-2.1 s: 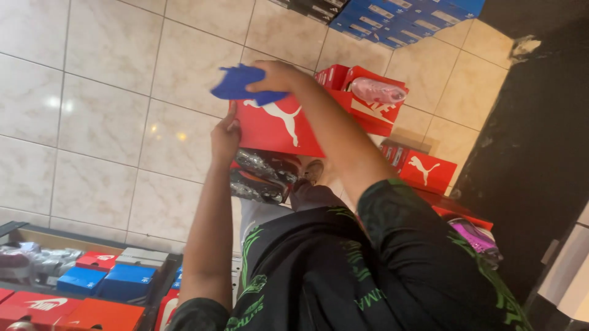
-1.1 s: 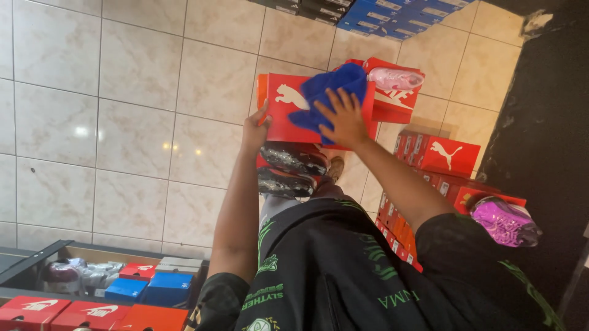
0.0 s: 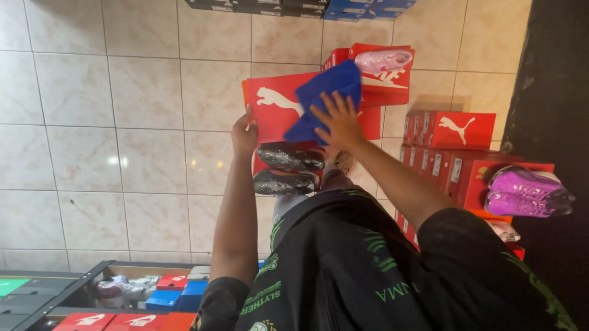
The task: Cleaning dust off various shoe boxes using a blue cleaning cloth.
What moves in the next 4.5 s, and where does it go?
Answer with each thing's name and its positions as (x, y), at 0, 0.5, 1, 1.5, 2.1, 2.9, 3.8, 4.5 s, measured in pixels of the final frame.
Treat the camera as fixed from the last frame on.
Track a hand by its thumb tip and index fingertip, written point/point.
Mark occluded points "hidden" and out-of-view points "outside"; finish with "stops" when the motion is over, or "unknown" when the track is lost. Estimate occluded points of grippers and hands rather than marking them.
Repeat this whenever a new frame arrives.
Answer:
blue cleaning cloth: (327, 97) (332, 115) (329, 125) (338, 104) (336, 114) (346, 135) (258, 84) (250, 88)
red Puma shoe box: (302, 109) (299, 115) (289, 113) (292, 114) (292, 115) (291, 109) (301, 98) (301, 100)
left hand: (255, 121)/(250, 107) (252, 115)/(245, 106) (248, 114)/(235, 107) (250, 115)/(236, 109) (249, 116)/(236, 109) (249, 110)/(237, 104) (273, 96)/(253, 82) (254, 85)/(249, 81)
right hand: (313, 127)/(308, 105) (316, 142)/(320, 118) (328, 130)/(342, 119) (334, 105)/(345, 101) (335, 117)/(344, 112) (343, 136)/(350, 127) (299, 114)/(309, 78) (301, 123)/(311, 83)

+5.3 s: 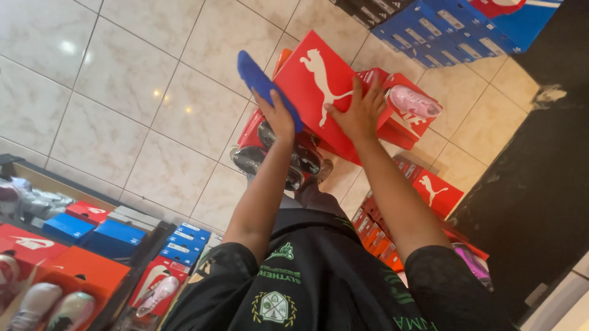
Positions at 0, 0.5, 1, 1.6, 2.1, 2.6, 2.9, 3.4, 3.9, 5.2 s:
blue cleaning cloth: (263, 87) (264, 82) (309, 129) (317, 139) (322, 142) (266, 84) (327, 143) (300, 67) (338, 110) (418, 65)
red Puma shoe box: (329, 95) (327, 91) (324, 92) (321, 91) (322, 93) (327, 88) (326, 87) (333, 93) (324, 83) (344, 69)
left hand: (277, 91)/(257, 89) (280, 80)/(262, 81) (316, 127)/(306, 122) (323, 137)/(312, 131) (328, 141)/(316, 133) (273, 82)/(262, 78) (329, 137)/(319, 128) (332, 74)/(324, 49) (364, 140)/(373, 119) (408, 92)/(418, 65)
right hand: (326, 108)/(352, 76) (327, 101)/(358, 70) (325, 102)/(357, 74) (324, 101)/(356, 73) (324, 100)/(355, 73) (327, 100)/(358, 72) (326, 99)/(357, 72) (351, 92)/(365, 71) (424, 105)/(418, 81) (384, 125)/(402, 104)

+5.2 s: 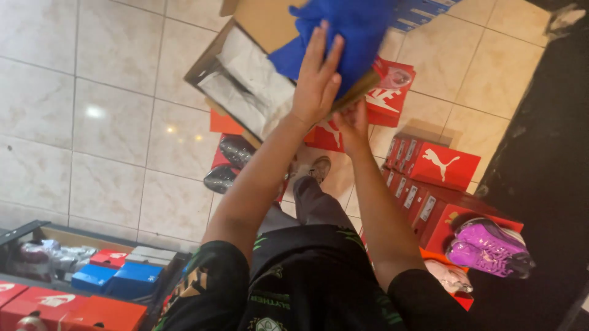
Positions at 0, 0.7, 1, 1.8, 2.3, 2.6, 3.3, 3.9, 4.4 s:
blue cleaning cloth: (339, 41) (354, 53) (302, 12) (347, 60) (335, 64) (264, 20) (261, 15) (259, 8) (293, 36)
red Puma shoe box: (276, 66) (290, 63) (287, 94) (290, 88) (289, 103) (293, 102) (291, 98) (294, 95) (287, 98)
left hand: (339, 75)/(338, 42) (360, 83)/(373, 61) (319, 41)/(323, 12) (354, 92)/(364, 70) (343, 86)/(350, 61) (288, 46)/(283, 18) (286, 45)/(281, 17) (281, 37)/(275, 9) (312, 67)/(313, 37)
right hand: (336, 114)/(354, 86) (347, 115)/(364, 84) (346, 126)/(358, 95) (356, 116)/(361, 80) (361, 117)/(364, 85) (361, 112)/(363, 90) (356, 109)/(362, 72) (362, 108)/(370, 69) (362, 110)/(363, 75)

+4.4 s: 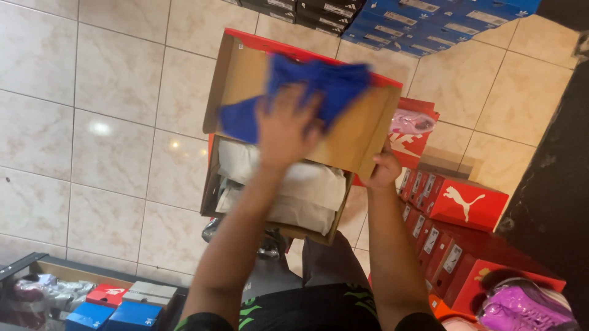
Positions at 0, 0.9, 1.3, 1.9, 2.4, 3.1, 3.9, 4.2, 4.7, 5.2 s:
blue cleaning cloth: (299, 94) (227, 318) (246, 238) (382, 298) (461, 265) (442, 253) (394, 233) (381, 235) (383, 236) (383, 213)
red Puma shoe box: (294, 143) (316, 210) (313, 200) (465, 256) (516, 240) (490, 236) (508, 235) stops
left hand: (321, 125)/(322, 95) (237, 301)/(235, 305) (252, 210)/(250, 198) (386, 264)/(380, 256) (472, 240)/(464, 229) (457, 231)/(443, 225) (382, 221)/(389, 224) (373, 229)/(377, 229) (346, 213)/(339, 207) unknown
right hand: (377, 160)/(378, 121) (384, 248)/(395, 222) (362, 219)/(377, 199) (527, 287)/(526, 260) (561, 259)/(560, 242) (531, 255)/(528, 243) (451, 228)/(450, 216) (381, 249)/(387, 235) (390, 235)/(386, 223) (387, 213)/(390, 200)

